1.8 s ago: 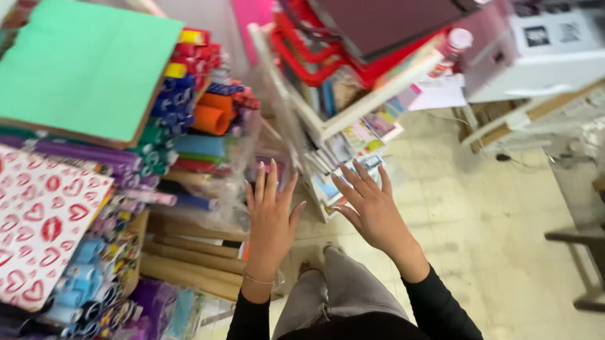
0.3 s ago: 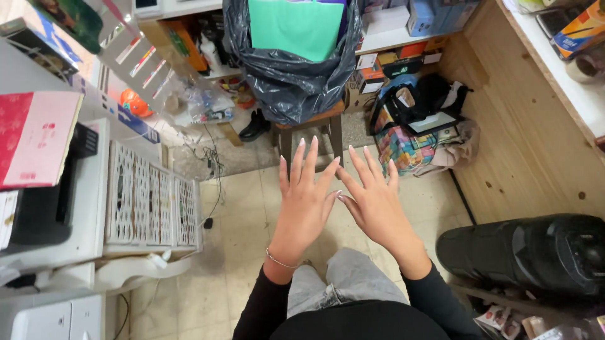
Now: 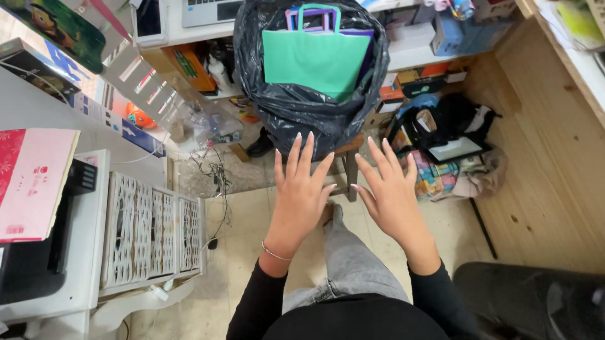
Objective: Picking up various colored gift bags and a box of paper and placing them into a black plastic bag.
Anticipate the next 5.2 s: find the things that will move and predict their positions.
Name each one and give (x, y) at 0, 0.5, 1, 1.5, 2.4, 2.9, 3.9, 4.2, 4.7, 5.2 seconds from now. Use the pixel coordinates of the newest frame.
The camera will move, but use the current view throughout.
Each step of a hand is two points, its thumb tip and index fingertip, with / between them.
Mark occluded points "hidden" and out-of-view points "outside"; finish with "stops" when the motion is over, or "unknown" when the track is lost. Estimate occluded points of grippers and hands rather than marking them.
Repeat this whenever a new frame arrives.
mint green gift bag: (315, 62) (315, 62) (320, 63) (322, 80) (326, 56) (360, 28) (342, 119) (347, 113) (322, 128) (323, 155)
left hand: (333, 186)/(332, 156) (315, 73)/(309, 39) (303, 59)/(302, 37) (307, 78)/(308, 73) (273, 41)/(272, 47) (298, 73)/(237, 46) (351, 175)/(338, 120) (337, 145)/(345, 144) (281, 142)/(275, 140) (265, 117)/(266, 140)
right hand: (354, 186)/(356, 158) (335, 74)/(333, 50) (333, 68)/(333, 40) (344, 72)/(347, 42) (376, 50)/(379, 33) (433, 77)/(438, 80) (383, 137)/(359, 118) (384, 138)/(354, 122) (403, 141)/(391, 145) (343, 147)/(349, 111)

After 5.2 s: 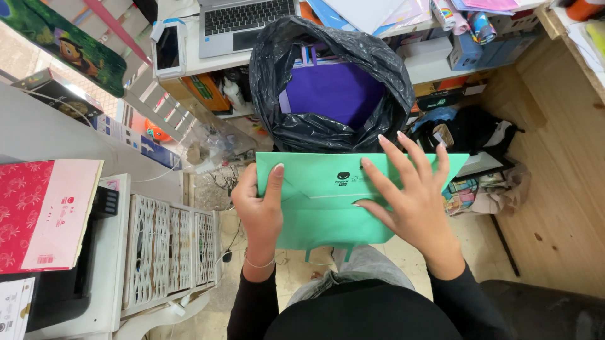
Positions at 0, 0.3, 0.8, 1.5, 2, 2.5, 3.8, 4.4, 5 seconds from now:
mint green gift bag: (336, 200) (336, 194) (326, 214) (326, 197) (322, 205) (236, 236) outside outside hidden
left hand: (277, 166)/(278, 185) (290, 159)/(290, 182) (271, 156)/(275, 174) (285, 158)/(283, 170) (327, 225)/(329, 228) (239, 268)/(255, 267) outside unknown
right hand: (357, 193)/(362, 162) (354, 192)/(358, 160) (370, 197)/(386, 146) (376, 191)/(380, 173) (381, 203)/(357, 203) (322, 201)/(292, 189) outside outside unknown

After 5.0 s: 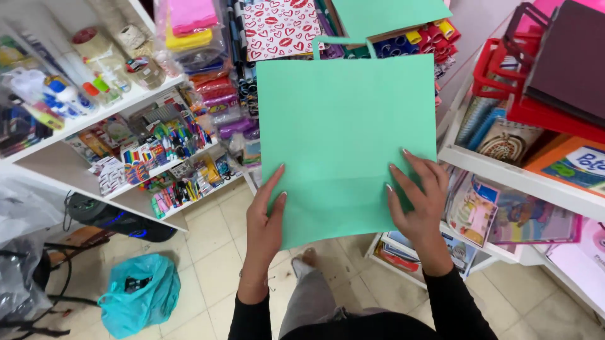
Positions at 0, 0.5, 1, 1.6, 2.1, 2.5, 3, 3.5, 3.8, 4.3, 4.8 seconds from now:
mint green gift bag: (345, 146) (360, 20) outside outside outside outside hidden hidden hidden hidden hidden
left hand: (284, 196)/(282, 166) (300, 58)/(302, 32) (340, 16)/outside (379, 44)/(383, 18) (361, 90)/(364, 74) (408, 183)/(447, 156) outside outside unknown
right hand: (391, 183)/(390, 166) (394, 66)/(394, 53) outside (394, 14)/outside (370, 74)/(379, 61) (415, 193)/(433, 176) outside outside unknown

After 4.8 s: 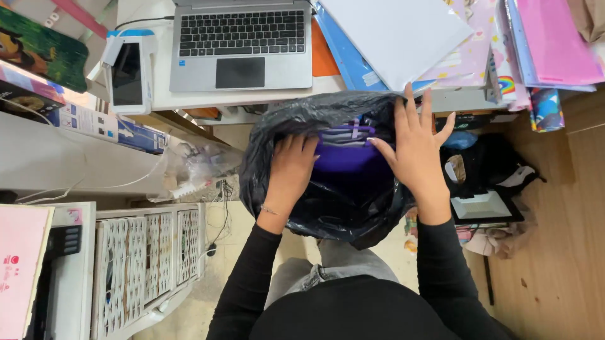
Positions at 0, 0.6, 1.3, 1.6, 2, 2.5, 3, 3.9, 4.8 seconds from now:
dark purple gift bag: (345, 161) (346, 161) (301, 173) (269, 177) (300, 238) (263, 317) outside outside outside
left hand: (314, 158)/(314, 136) (314, 166)/(319, 149) (196, 217)/(169, 217) (128, 260)/(102, 241) (159, 280)/(131, 259) outside/(244, 336) outside outside outside
right hand: (370, 138)/(397, 100) (384, 135)/(384, 129) (358, 208)/(421, 155) (357, 243)/(447, 206) (382, 281)/(404, 262) outside outside outside outside

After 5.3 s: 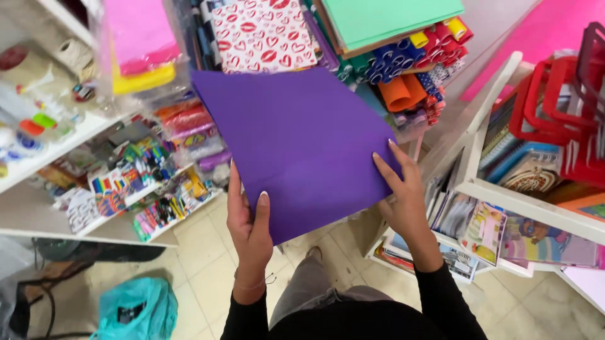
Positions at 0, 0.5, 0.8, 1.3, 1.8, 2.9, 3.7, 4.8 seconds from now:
dark purple gift bag: (298, 149) outside outside outside outside outside hidden hidden
left hand: (259, 193)/(227, 161) (310, 49)/(289, 19) (329, 12)/outside (372, 45)/(373, 25) (373, 43)/(372, 27) (404, 263)/(444, 247) outside unknown
right hand: (377, 189)/(372, 155) (431, 60)/(424, 33) (447, 21)/outside (455, 32)/outside (407, 13)/(402, 11) (432, 269)/(464, 267) outside unknown

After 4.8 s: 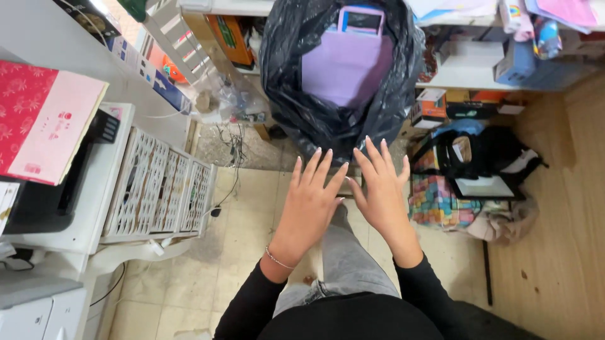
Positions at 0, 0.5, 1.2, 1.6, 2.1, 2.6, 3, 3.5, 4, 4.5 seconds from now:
lilac gift bag: (345, 68) (345, 68) (343, 65) (349, 68) (368, 61) (393, 96) (379, 196) (327, 148) (349, 131) (347, 131)
left hand: (339, 199)/(347, 164) (339, 68)/(336, 35) (325, 55)/(327, 45) (302, 43)/(306, 42) (324, 34)/(325, 30) (326, 85)/(332, 77) (289, 199)/(301, 209) (291, 175)/(279, 183) (373, 256)/(382, 198) (345, 219)/(374, 195)
right hand: (349, 180)/(354, 152) (366, 48)/(366, 14) (370, 47)/(365, 26) (390, 71)/(386, 36) (393, 66)/(388, 59) (452, 89)/(443, 88) (449, 156)/(424, 147) (350, 227)/(376, 164) (386, 205)/(397, 183) (363, 214)/(373, 184)

